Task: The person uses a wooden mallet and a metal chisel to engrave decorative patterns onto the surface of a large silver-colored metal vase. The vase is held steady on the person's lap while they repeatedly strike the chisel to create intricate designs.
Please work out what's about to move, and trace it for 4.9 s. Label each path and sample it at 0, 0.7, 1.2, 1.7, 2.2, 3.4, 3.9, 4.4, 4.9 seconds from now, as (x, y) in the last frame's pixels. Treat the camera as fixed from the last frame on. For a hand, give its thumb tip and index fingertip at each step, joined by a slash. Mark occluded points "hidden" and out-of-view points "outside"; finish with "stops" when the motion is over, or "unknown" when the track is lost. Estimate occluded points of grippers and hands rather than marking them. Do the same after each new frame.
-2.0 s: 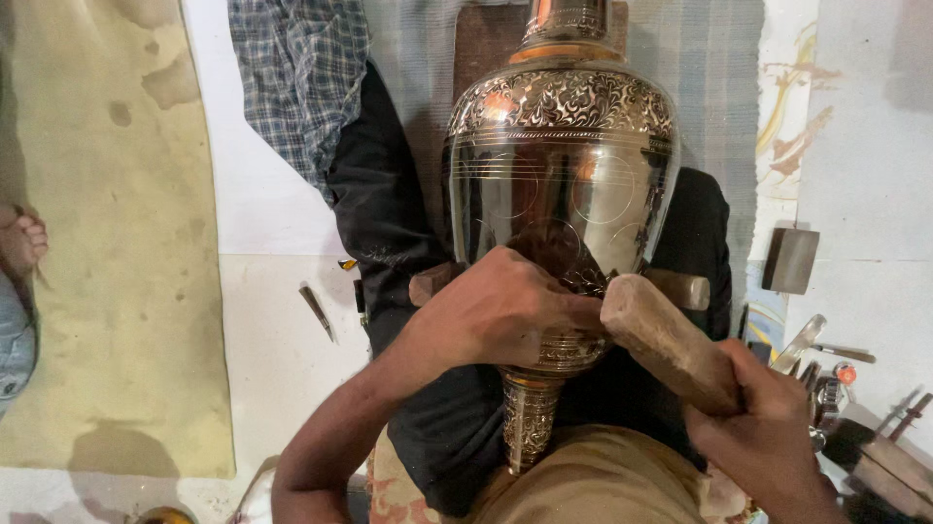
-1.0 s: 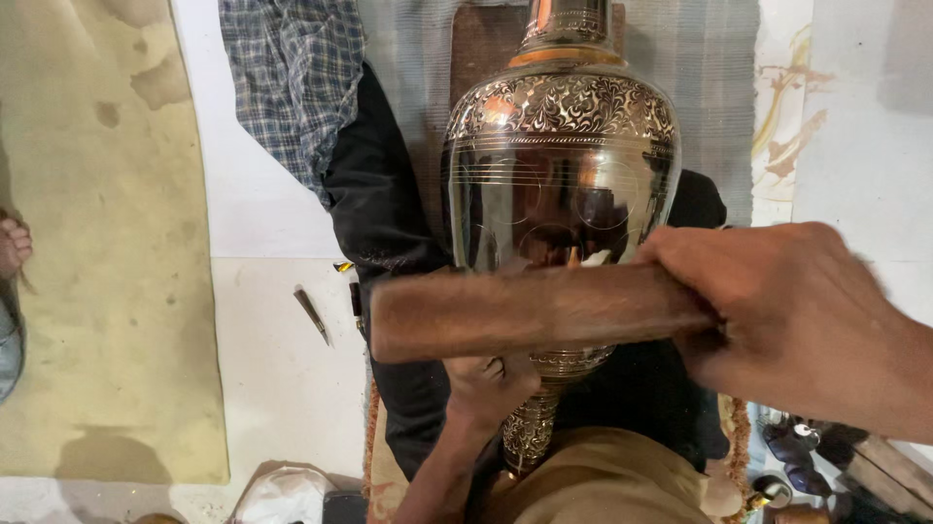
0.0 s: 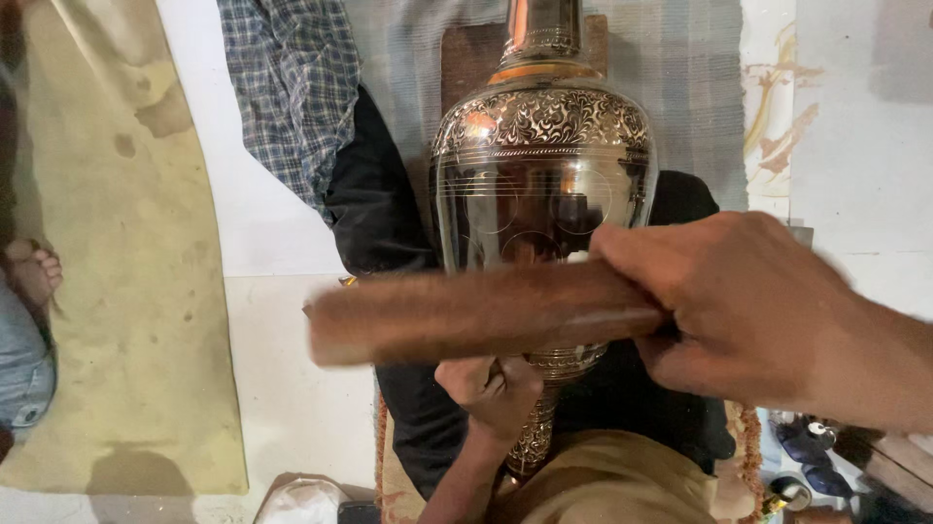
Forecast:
wooden mallet: (569, 307) (667, 330) (707, 406) (651, 324) (618, 314) (690, 372) (639, 332) (664, 330) (617, 325)
metal chisel: hidden hidden (613, 372) (530, 340) hidden (600, 346) hidden hidden hidden
left hand: (497, 340)/(512, 333) (518, 330)/(537, 326) (592, 380)/(620, 365) (510, 334)/(527, 338) (504, 343)/(508, 326) (534, 354)/(597, 335) (508, 360)/(522, 334) (529, 354)/(538, 339) (526, 345)/(545, 332)
right hand: (661, 348)/(639, 298) (727, 385)/(708, 317) (686, 409)/(720, 386) (716, 392)/(703, 303) (672, 356)/(610, 252) (684, 408)/(700, 361) (709, 386)/(684, 313) (635, 342)/(630, 317) (693, 371)/(690, 319)

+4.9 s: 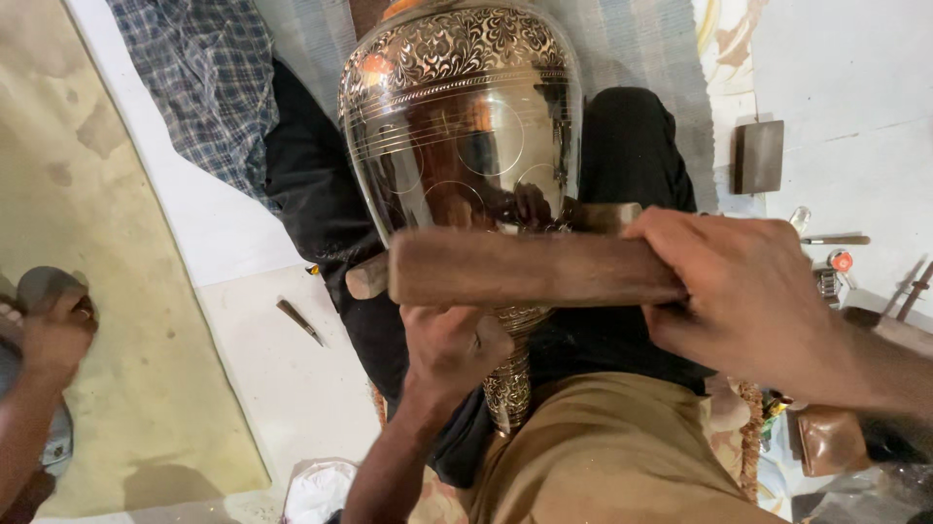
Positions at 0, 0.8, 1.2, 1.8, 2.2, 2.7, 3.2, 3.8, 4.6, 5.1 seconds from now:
wooden mallet: (576, 271) (627, 281) (511, 345) (612, 283) (615, 267) (535, 309) (534, 315) (599, 283) (619, 296) (569, 235)
left hand: (482, 309)/(497, 292) (482, 317)/(461, 287) (519, 326)/(517, 300) (497, 316)/(533, 266) (476, 311)/(502, 265) (493, 309)/(479, 299) (520, 303)/(510, 291) (481, 310)/(493, 292) (499, 277)/(505, 254) (466, 285)/(484, 261)
right hand: (662, 305)/(650, 251) (637, 327)/(600, 248) (561, 307)/(520, 272) (645, 326)/(647, 288) (656, 325)/(658, 269) (607, 316)/(565, 251) (585, 295)/(555, 256) (662, 315)/(647, 265) (594, 357)/(600, 322) (631, 297)/(641, 275)

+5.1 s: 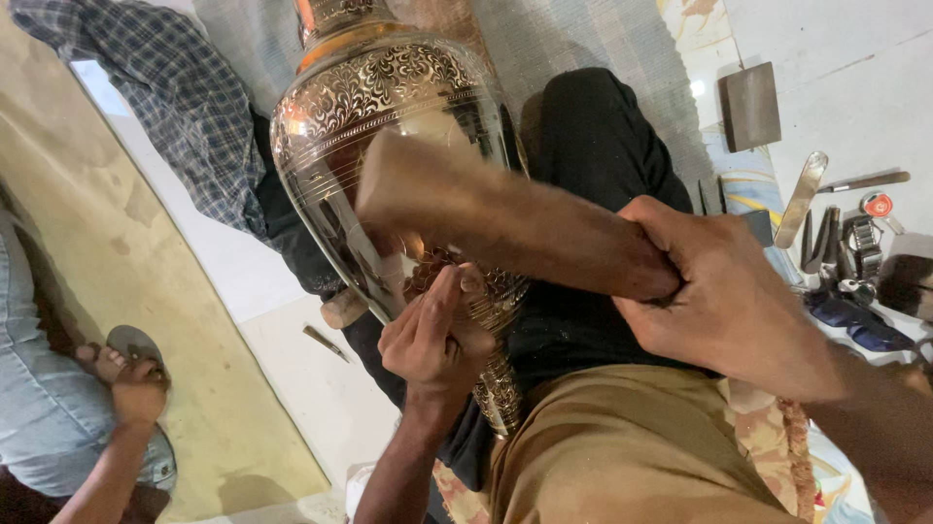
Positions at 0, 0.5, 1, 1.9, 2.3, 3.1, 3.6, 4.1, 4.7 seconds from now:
wooden mallet: (539, 230) (551, 248) (572, 278) (636, 283) (608, 268) (577, 260) (543, 245) (506, 240) (564, 244)
metal chisel: (468, 284) hidden hidden (529, 285) (522, 274) (439, 265) hidden hidden hidden
left hand: (443, 295)/(450, 272) (468, 313)/(481, 273) (484, 294)/(528, 272) (492, 282)/(547, 275) (458, 305)/(523, 263) (437, 271)/(441, 255) (434, 294)/(448, 273) (447, 306)/(457, 282) (459, 305)/(468, 261)
right hand: (615, 287)/(626, 261) (629, 305)/(616, 258) (595, 339)/(597, 311) (579, 315)/(593, 305) (583, 304)/(600, 290) (589, 321)/(599, 301) (635, 286)/(611, 227) (607, 278)/(595, 230) (630, 298)/(619, 242)

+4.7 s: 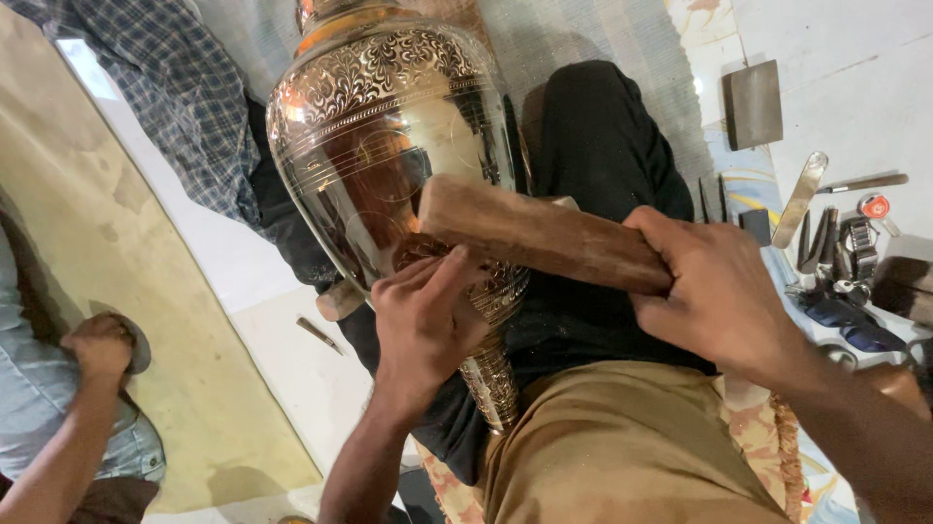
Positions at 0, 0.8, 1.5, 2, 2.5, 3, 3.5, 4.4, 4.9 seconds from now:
wooden mallet: (569, 243) (543, 260) (512, 266) (616, 199) (677, 248) (745, 225) (722, 199) (639, 260) (661, 240)
metal chisel: hidden hidden hidden (520, 265) (587, 250) (417, 274) (420, 249) (528, 258) (495, 252)
left hand: (460, 303)/(471, 258) (463, 324)/(477, 289) (460, 320)/(464, 324) (488, 320)/(500, 261) (536, 279)/(581, 235) (433, 281)/(422, 258) (435, 266)/(425, 238) (548, 283)/(538, 240) (483, 257)/(486, 226)
right hand: (635, 300)/(625, 243) (627, 307)/(617, 261) (612, 310)/(597, 260) (624, 273)/(656, 248) (673, 327)/(695, 303) (668, 305)/(682, 289) (653, 272)/(665, 263) (590, 326)/(607, 309) (602, 306)/(615, 277)

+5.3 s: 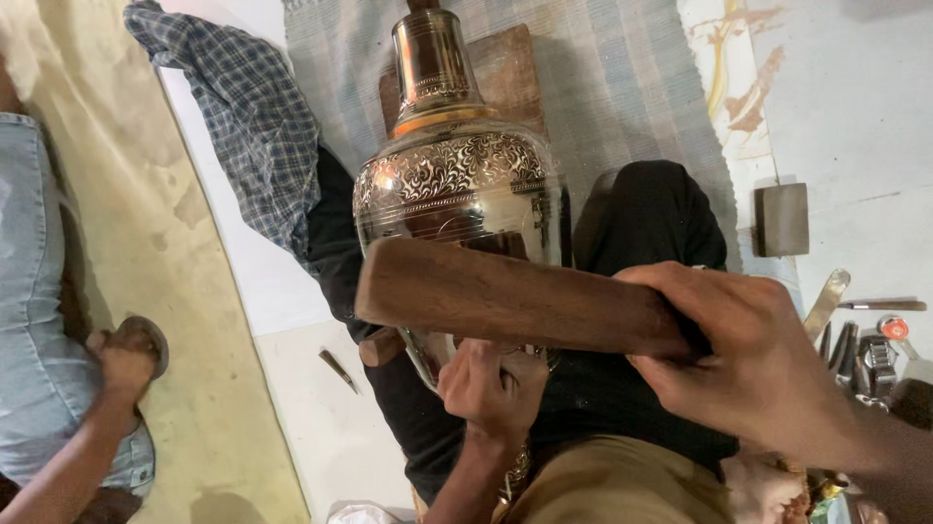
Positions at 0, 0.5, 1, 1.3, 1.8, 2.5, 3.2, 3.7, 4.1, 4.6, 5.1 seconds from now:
wooden mallet: (554, 303) (581, 278) (751, 235) (671, 296) (714, 313) (674, 316) (668, 339) (635, 334) (658, 344) (648, 341) (767, 316)
metal chisel: (541, 308) (561, 297) (579, 287) (596, 308) (408, 225) (400, 166) (396, 134) (356, 207) (367, 246) (357, 271) (417, 363)
large engraved metal vase: (464, 259) (464, 259) (464, 259) (464, 259) (464, 259) (498, 245) (501, 256) (485, 272) (500, 273) (499, 261) (456, 268)
left hand: (500, 341)/(491, 303) (511, 332)/(519, 288) (518, 315)/(564, 283) (549, 310)/(597, 298) (426, 249)/(427, 221) (419, 121)/(446, 103) (395, 135)/(422, 121) (362, 203)/(369, 186) (381, 236)/(384, 237) (364, 266)/(378, 263) (437, 360)/(425, 350)
right hand: (636, 355)/(616, 279) (663, 329)/(649, 272) (658, 339)/(673, 307) (638, 373)/(658, 353) (631, 379)/(644, 366) (617, 391)/(631, 357) (615, 388)/(645, 361) (595, 385)/(607, 359) (609, 392)/(628, 369) (609, 400)/(624, 370) (637, 394)/(647, 373)

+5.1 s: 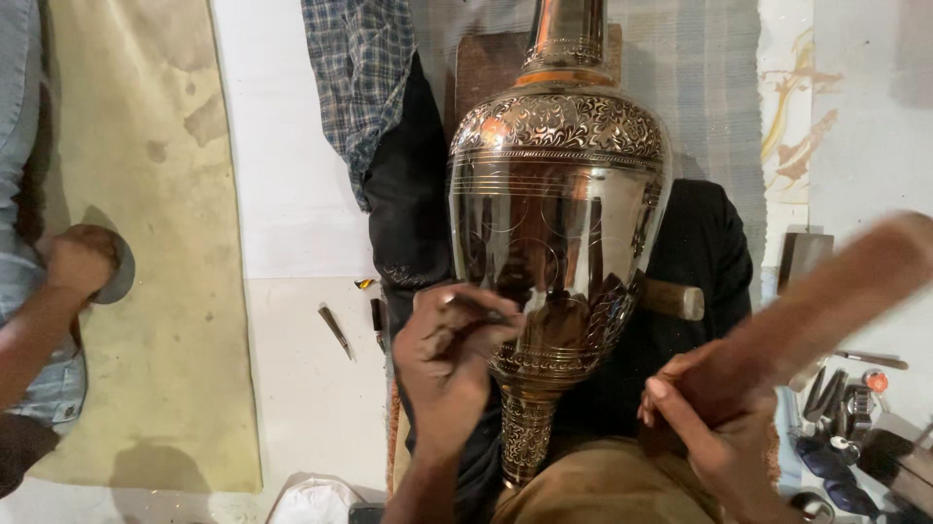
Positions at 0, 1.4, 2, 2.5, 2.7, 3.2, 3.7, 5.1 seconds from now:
wooden mallet: (795, 323) (617, 308) (724, 353) (748, 392) (765, 335) (623, 328) (648, 319) (664, 349)
metal chisel: (481, 310) hidden (633, 330) (629, 349) (619, 324) hidden hidden (620, 315)
left hand: (498, 312)/(500, 297) (523, 331)/(535, 304) (569, 309)/(641, 316) (564, 316)/(644, 329) (559, 324)/(618, 311) (531, 340)/(528, 313) (505, 324)/(497, 313) (557, 294)/(639, 304)
right hand: (657, 381)/(669, 364) (688, 362)/(658, 281) (673, 379)/(698, 373) (659, 399)/(685, 393) (694, 389)/(716, 362) (708, 365)/(669, 310) (724, 374)/(697, 303) (651, 383)/(665, 366)

